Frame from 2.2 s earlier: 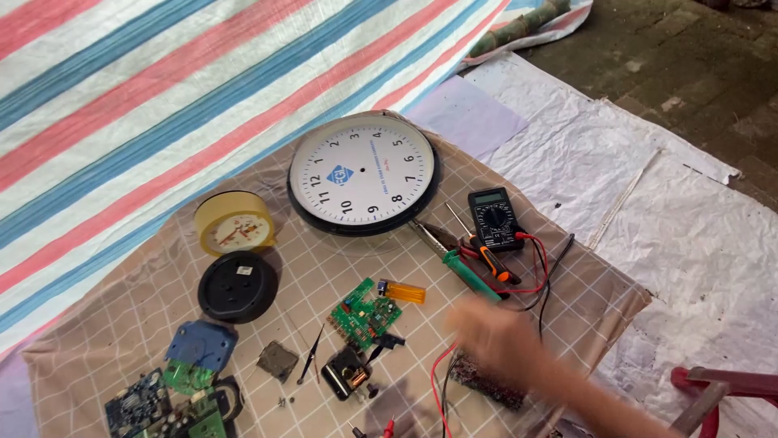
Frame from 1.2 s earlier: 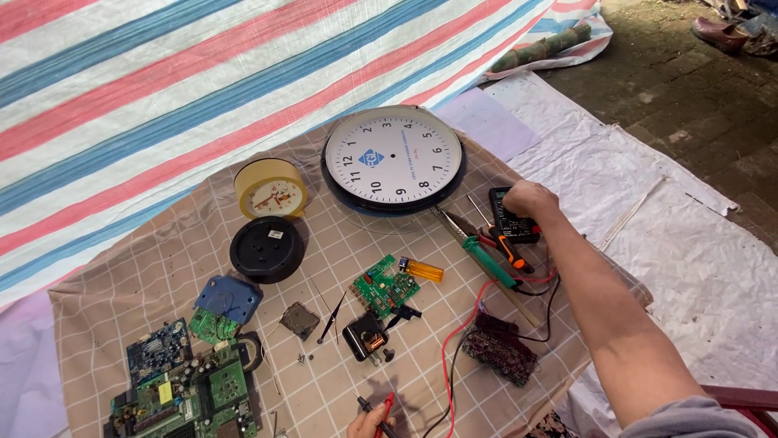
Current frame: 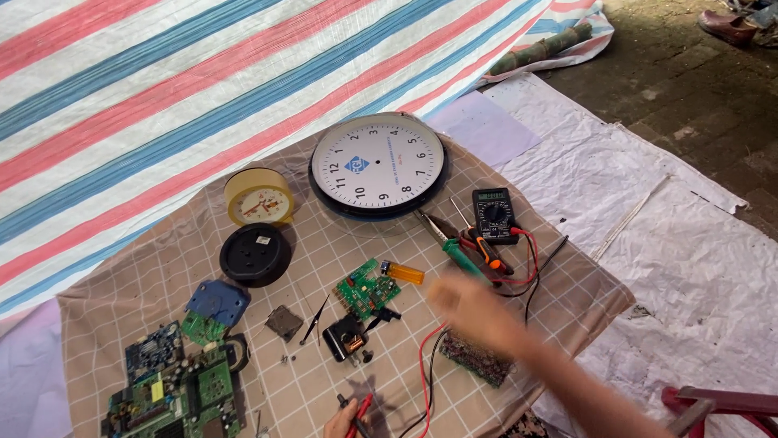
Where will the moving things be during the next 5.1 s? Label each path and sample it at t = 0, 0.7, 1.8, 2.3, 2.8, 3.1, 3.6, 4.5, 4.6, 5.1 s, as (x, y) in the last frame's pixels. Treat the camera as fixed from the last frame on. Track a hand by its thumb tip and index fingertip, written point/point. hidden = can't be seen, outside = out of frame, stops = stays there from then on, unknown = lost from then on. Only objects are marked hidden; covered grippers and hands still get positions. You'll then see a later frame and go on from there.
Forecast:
red multimeter probe: (362, 411) (367, 396) (324, 357) (324, 359) (325, 358) (326, 358) (324, 359) (348, 302) stops
black multimeter probe: (349, 409) (358, 385) (379, 315) (376, 318) (375, 318) (375, 317) (390, 305) (391, 291) stops
left hand: (355, 401)/(367, 414) (366, 416)/(362, 387) (320, 370)/(314, 362) (319, 371)/(316, 364) (319, 371)/(316, 365) (319, 371)/(317, 365) (317, 376)/(312, 369) (354, 304)/(349, 302) stops
right hand: (436, 307)/(430, 307) (371, 406)/(357, 413) (387, 308)/(387, 309) (383, 314)/(384, 313) (382, 314)/(383, 315) (381, 314)/(382, 315) (397, 299)/(396, 300) (384, 288)/(385, 285) stops

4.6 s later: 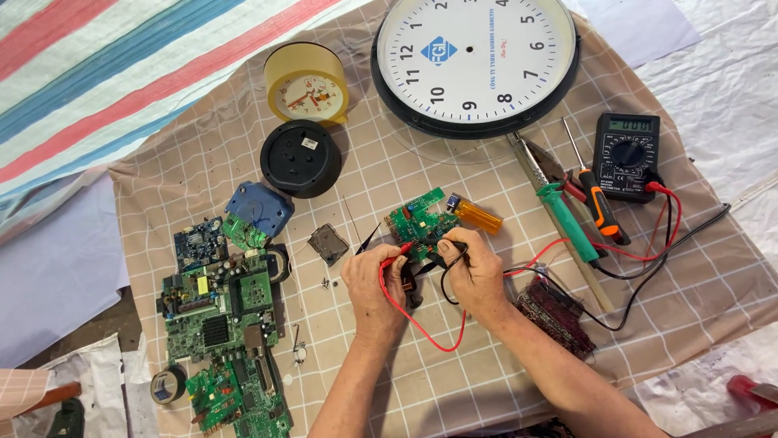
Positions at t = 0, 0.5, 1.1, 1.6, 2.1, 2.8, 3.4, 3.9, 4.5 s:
red multimeter probe: (399, 252) (397, 257) (370, 315) (376, 317) (373, 312) (378, 307) (388, 296) (409, 263) (409, 261)
black multimeter probe: (452, 246) (454, 247) (445, 278) (435, 280) (437, 278) (435, 279) (472, 248) (459, 253) (456, 256)
left hand: (405, 255)/(398, 253) (405, 256)/(400, 254) (365, 336)/(362, 330) (372, 335)/(370, 328) (370, 332)/(368, 325) (373, 329)/(372, 322) (386, 318)/(381, 310) (411, 276)/(407, 269) (412, 271)/(410, 269)
right hand: (443, 243)/(445, 238) (448, 241)/(448, 238) (454, 276)/(453, 274) (442, 277)/(443, 276) (447, 276)/(446, 275) (440, 277)/(441, 276) (480, 246)/(481, 245) (458, 258)/(457, 248) (454, 253)/(454, 248)

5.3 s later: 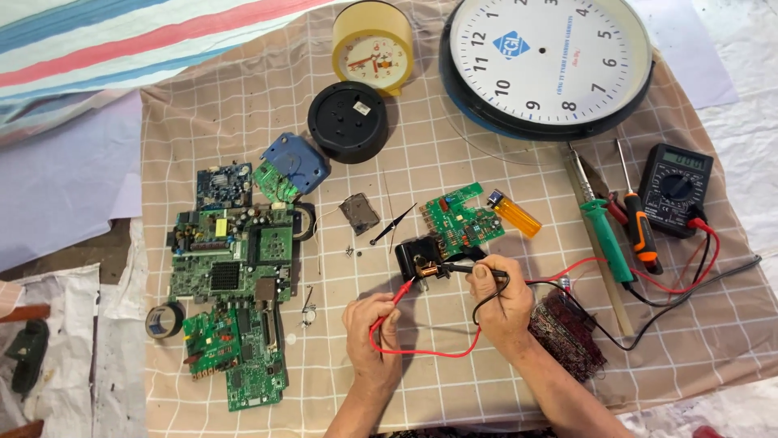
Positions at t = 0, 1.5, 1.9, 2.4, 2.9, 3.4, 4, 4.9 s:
red multimeter probe: (402, 291) (443, 243) (442, 246) (443, 275) (476, 325) (549, 214) (550, 217) (550, 220)
black multimeter probe: (474, 270) (491, 254) (488, 256) (505, 267) (512, 334) (588, 211) (573, 236) (521, 200)
black clock movement with copper coil: (419, 258) (419, 258) (419, 258) (419, 258) (419, 258) (419, 258) (421, 255) (423, 313)
left hand: (395, 313)/(393, 307) (443, 254)/(443, 250) (441, 258)/(441, 251) (438, 308)/(451, 295) (497, 366)/(501, 319) (408, 310)/(369, 261) (423, 291)/(406, 233) (418, 364)/(410, 298)
right hand: (482, 271)/(480, 267) (491, 259)/(491, 248) (488, 258)/(489, 248) (508, 278)/(507, 262) (482, 370)/(491, 349) (584, 235)/(573, 228) (579, 277)/(562, 241) (436, 358)/(417, 291)

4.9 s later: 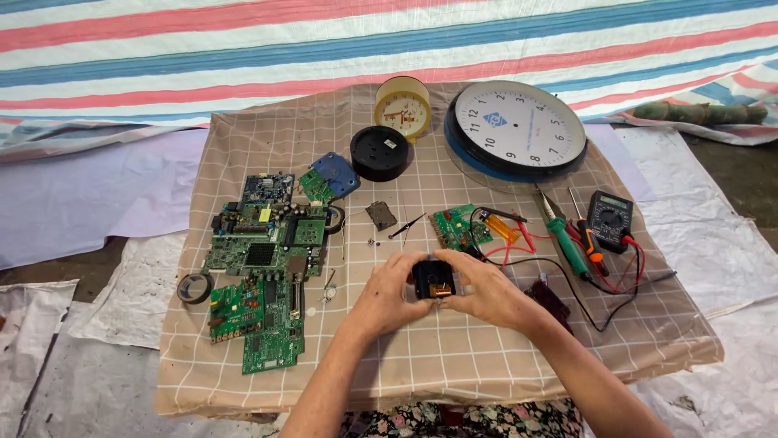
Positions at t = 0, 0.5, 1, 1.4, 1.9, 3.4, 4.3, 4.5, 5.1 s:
red multimeter probe: (525, 235) (525, 235) (525, 235) (525, 235) (525, 235) (525, 235) (520, 208) (520, 209) (512, 197)
black multimeter probe: (504, 215) (504, 215) (504, 215) (504, 215) (504, 215) (504, 215) (519, 219) (528, 227) (515, 200)
black clock movement with copper coil: (434, 279) (430, 246) (406, 239) (412, 232) (416, 236) (418, 238) (410, 238) (408, 237) (401, 235)
left hand: (431, 311)/(428, 258) (404, 223)/(443, 230) (377, 223)/(417, 217) (384, 218)/(423, 214) (388, 219)/(427, 218) (391, 222)/(430, 222) (383, 219)/(423, 220) (382, 218)/(422, 219) (374, 219)/(414, 217)
right hand: (445, 306)/(433, 252) (440, 272)/(435, 219) (441, 231)/(442, 216) (431, 242)/(431, 226) (423, 251)/(428, 233) (424, 252)/(426, 236) (528, 225)/(510, 225) (535, 235)/(513, 241) (467, 258)/(468, 246)

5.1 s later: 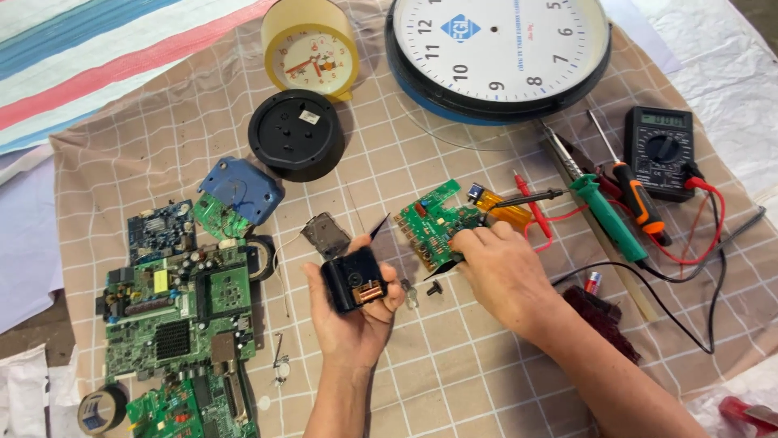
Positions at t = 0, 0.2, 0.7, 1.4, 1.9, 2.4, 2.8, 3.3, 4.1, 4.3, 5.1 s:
black clock movement with copper coil: (354, 279) (358, 281) (365, 278) (365, 281) (374, 283) (375, 285) (377, 286) (376, 287) (376, 286) (376, 285) (364, 279)
small black plastic cover plate: (450, 263) (451, 263) (439, 249) (371, 257) (373, 268) (374, 273) (376, 276) (377, 276) (378, 276) (379, 275) (367, 265)
left hand: (307, 265)/(368, 242) (306, 270)/(368, 242) (320, 260)/(384, 242) (319, 257)/(382, 249) (328, 257)/(404, 269) (330, 257)/(403, 267) (334, 258)/(406, 269) (332, 257)/(405, 276) (332, 258)/(401, 270) (332, 258)/(407, 272) (314, 261)/(385, 254)
right hand: (459, 266)/(458, 250) (463, 271)/(461, 253) (440, 251)/(425, 207) (370, 258)/(357, 246) (376, 250)/(362, 259) (372, 252)/(358, 263) (370, 255)/(357, 268) (384, 256)/(356, 261) (391, 266)/(367, 268) (384, 254)/(371, 263) (394, 249)/(372, 249)

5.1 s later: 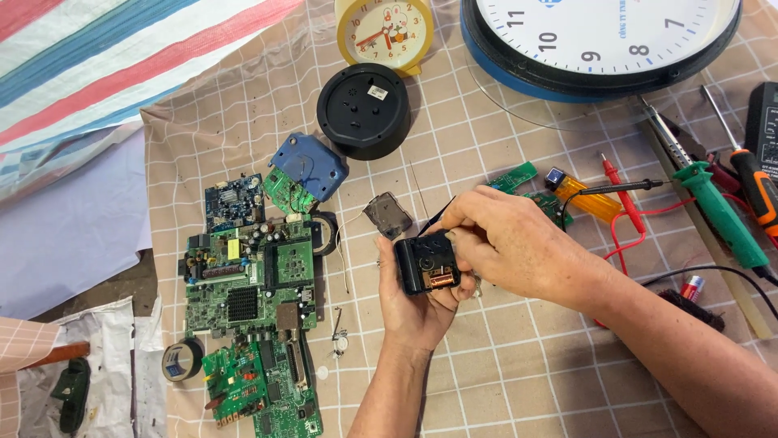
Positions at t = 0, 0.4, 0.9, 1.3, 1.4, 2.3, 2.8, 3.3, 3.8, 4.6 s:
black clock movement with copper coil: (428, 263) (431, 265) (439, 268) stops
small black plastic cover plate: (434, 248) (437, 250) (442, 254) (444, 255) stops
left hand: (378, 240)/(452, 238) (385, 239)/(451, 240) (394, 239)/(458, 241) (396, 239)/(457, 240) (397, 240)/(457, 240) (396, 239)/(466, 240) (398, 238)/(463, 244) (399, 239)/(470, 248) stops
right hand: (465, 234)/(441, 232) (461, 241)/(438, 233) (450, 247)/(438, 241) (462, 246)/(439, 244) (465, 250)/(421, 234) (446, 247)/(428, 237) (442, 253)/(427, 242) (445, 249)/(435, 240) (449, 246)/(440, 239) (467, 257)/(456, 262)

